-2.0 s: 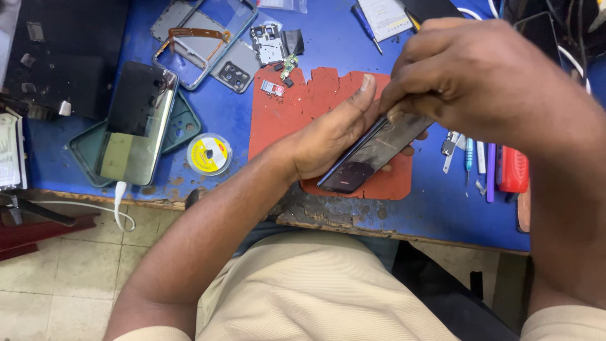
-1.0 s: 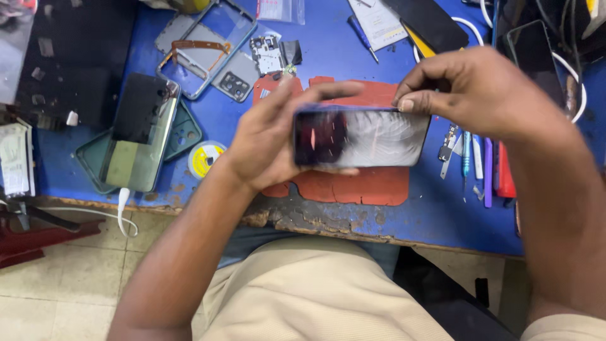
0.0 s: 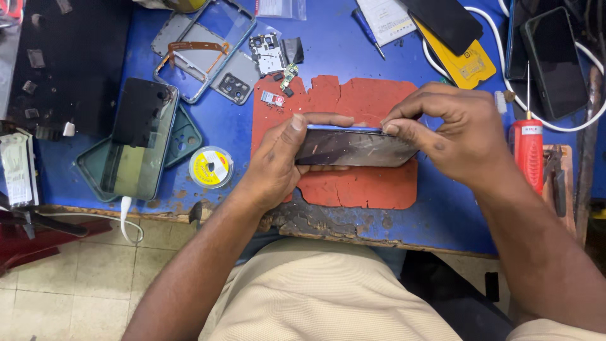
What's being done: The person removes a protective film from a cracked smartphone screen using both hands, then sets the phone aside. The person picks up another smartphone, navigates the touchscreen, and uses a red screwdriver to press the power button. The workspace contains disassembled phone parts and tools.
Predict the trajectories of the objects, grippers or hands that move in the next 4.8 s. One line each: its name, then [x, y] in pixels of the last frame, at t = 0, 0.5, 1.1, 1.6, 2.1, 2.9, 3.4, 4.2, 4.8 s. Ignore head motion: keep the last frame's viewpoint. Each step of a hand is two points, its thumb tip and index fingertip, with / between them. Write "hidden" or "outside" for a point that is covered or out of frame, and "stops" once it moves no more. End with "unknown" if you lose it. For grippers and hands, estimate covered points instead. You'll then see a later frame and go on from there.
blue smartphone with cracked screen: [355, 148] [356, 149] [355, 149] [355, 151] [352, 146] [338, 126] [342, 125] [352, 133] [355, 132]
clear plastic film: hidden [367, 127] [355, 124] [363, 120] [371, 139] [381, 163] [384, 164] [404, 170] [396, 171]
left hand: [293, 115]/[344, 121] [296, 117]/[346, 124] [299, 117]/[348, 124] [296, 115]/[348, 122] [283, 105]/[332, 114] [247, 104]/[302, 94] [252, 114]/[305, 100] [259, 112]/[314, 104] [264, 113]/[317, 102]
right hand: [389, 124]/[390, 118] [384, 126]/[387, 119] [372, 127]/[373, 119] [375, 117]/[377, 109] [402, 124]/[394, 116] [425, 163]/[415, 120] [397, 156]/[381, 159] [382, 167]/[372, 173] [378, 171]/[369, 174]

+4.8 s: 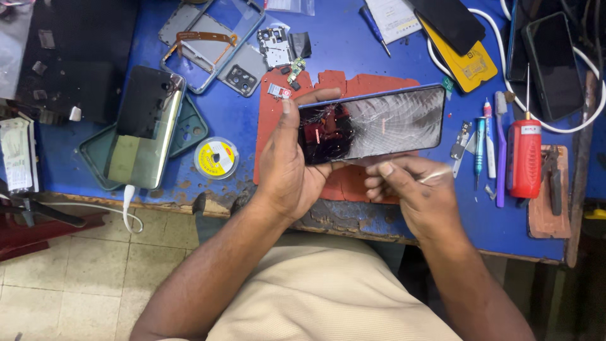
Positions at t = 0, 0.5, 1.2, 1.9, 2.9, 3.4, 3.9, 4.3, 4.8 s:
blue smartphone with cracked screen: [370, 125] [373, 125] [371, 120] [370, 114] [366, 114] [361, 131] [366, 143] [369, 151] [368, 152]
clear plastic film: [402, 167] [389, 167] [397, 165] [400, 164] [391, 168] [406, 167] [416, 156] [373, 153] [351, 160]
left hand: [281, 101]/[332, 94] [283, 102]/[334, 96] [279, 99]/[331, 91] [276, 100]/[327, 88] [273, 111]/[320, 95] [268, 113]/[315, 103] [278, 120]/[327, 113] [286, 124]/[336, 117] [289, 126]/[338, 117]
right hand: [385, 166]/[375, 169] [377, 169]/[367, 171] [370, 171]/[361, 174] [370, 172]/[359, 174] [421, 143]/[417, 145] [439, 138]/[435, 132] [430, 91]/[425, 88] [380, 104]/[374, 93] [366, 103]/[365, 97]

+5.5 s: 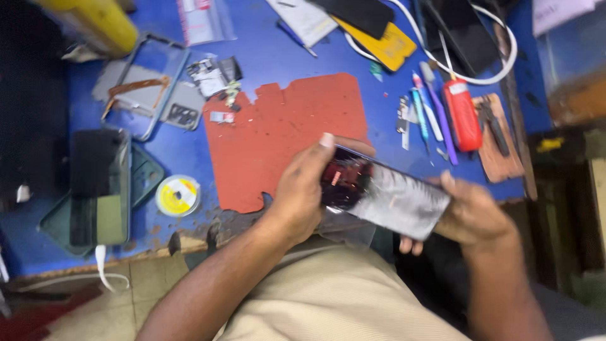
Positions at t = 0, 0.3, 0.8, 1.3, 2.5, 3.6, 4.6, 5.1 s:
blue smartphone with cracked screen: [383, 192] [437, 228] [416, 226] hidden hidden hidden hidden hidden
clear plastic film: [361, 221] [383, 240] hidden hidden hidden hidden hidden hidden
left hand: [326, 136]/[362, 147] [436, 157]/[455, 183] [389, 191]/[399, 164] [390, 222]/[398, 202] [385, 206]/[394, 185] [374, 105]/[387, 95] [197, 215]/[197, 202] [144, 213]/[142, 200]
right hand: [448, 174]/[396, 187] [485, 250]/[416, 222] [422, 240]/[421, 233] [361, 194]/[367, 181] [382, 216]/[389, 198] [433, 247]/[432, 247] [519, 43]/[523, 45] unknown

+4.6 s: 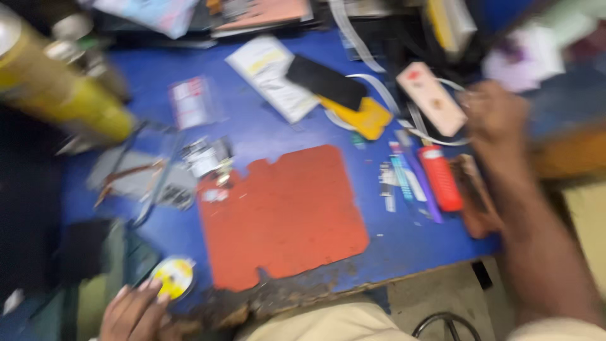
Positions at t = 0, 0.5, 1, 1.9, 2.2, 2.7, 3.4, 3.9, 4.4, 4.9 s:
working smartphone in dark case: [432, 99] [436, 99] [441, 99] [380, 181] [373, 173] [387, 166] [415, 147] [411, 151] [430, 145] [431, 147]
left hand: [165, 304]/[165, 291] [91, 330]/[87, 318] [185, 293]/[184, 275] [372, 224]/[349, 168] [375, 219]/[347, 166] [393, 214]/[360, 163] [393, 194]/[406, 161] [360, 215]/[367, 203] [251, 192]/[270, 172] [156, 294]/[165, 271]

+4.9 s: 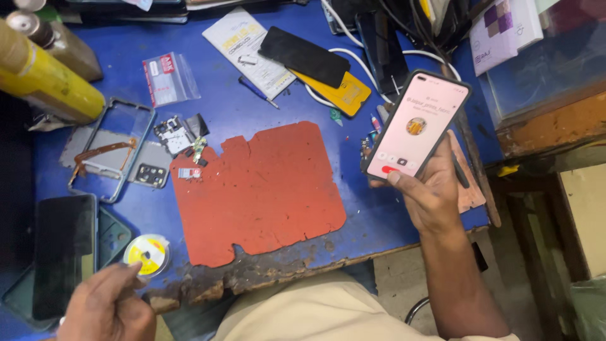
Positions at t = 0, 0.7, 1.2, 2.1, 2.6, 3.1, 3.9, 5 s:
working smartphone in dark case: [416, 128] [413, 137] [416, 135] [428, 128] [420, 126] [425, 116] [440, 125] [433, 116]
left hand: [128, 288]/[136, 263] [176, 254]/[154, 227] [178, 247]/[162, 221] stops
right hand: [390, 173]/[419, 116] [384, 179]/[415, 123] [392, 186]/[422, 117] [391, 164]/[424, 113] [387, 164]/[417, 113] [407, 163]/[422, 99] [481, 124]/[431, 106] [433, 138]/[426, 108]

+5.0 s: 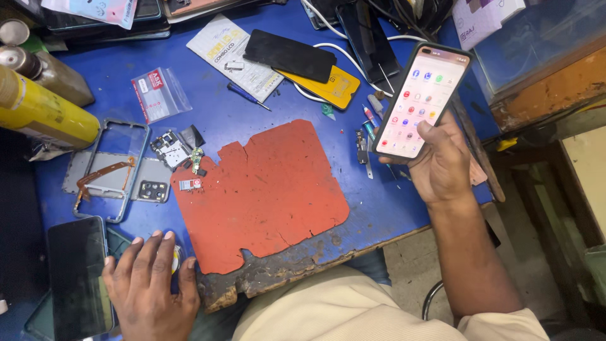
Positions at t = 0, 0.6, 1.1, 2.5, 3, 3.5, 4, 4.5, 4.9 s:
working smartphone in dark case: [421, 102] [416, 106] [413, 111] [412, 113] [411, 113] [414, 113] [410, 114] [412, 117] [409, 126]
small wire spool with yellow label: [175, 259] [175, 259] [175, 259] [175, 259] [175, 259] [175, 259] [167, 262] [66, 337] hidden
left hand: [188, 260]/[171, 237] [188, 259]/[172, 237] [188, 260]/[171, 238] [188, 260]/[170, 238] [187, 260]/[168, 238] [187, 261]/[170, 238] [184, 264]/[160, 238] [96, 312]/[75, 286] [154, 293]/[149, 278]
right hand: [424, 124]/[414, 95] [414, 131]/[412, 87] [427, 108]/[409, 88] [417, 120]/[409, 99] [408, 135]/[404, 96] [416, 132]/[407, 93] [448, 118]/[401, 98] [447, 134]/[404, 93] [442, 129]/[398, 108]

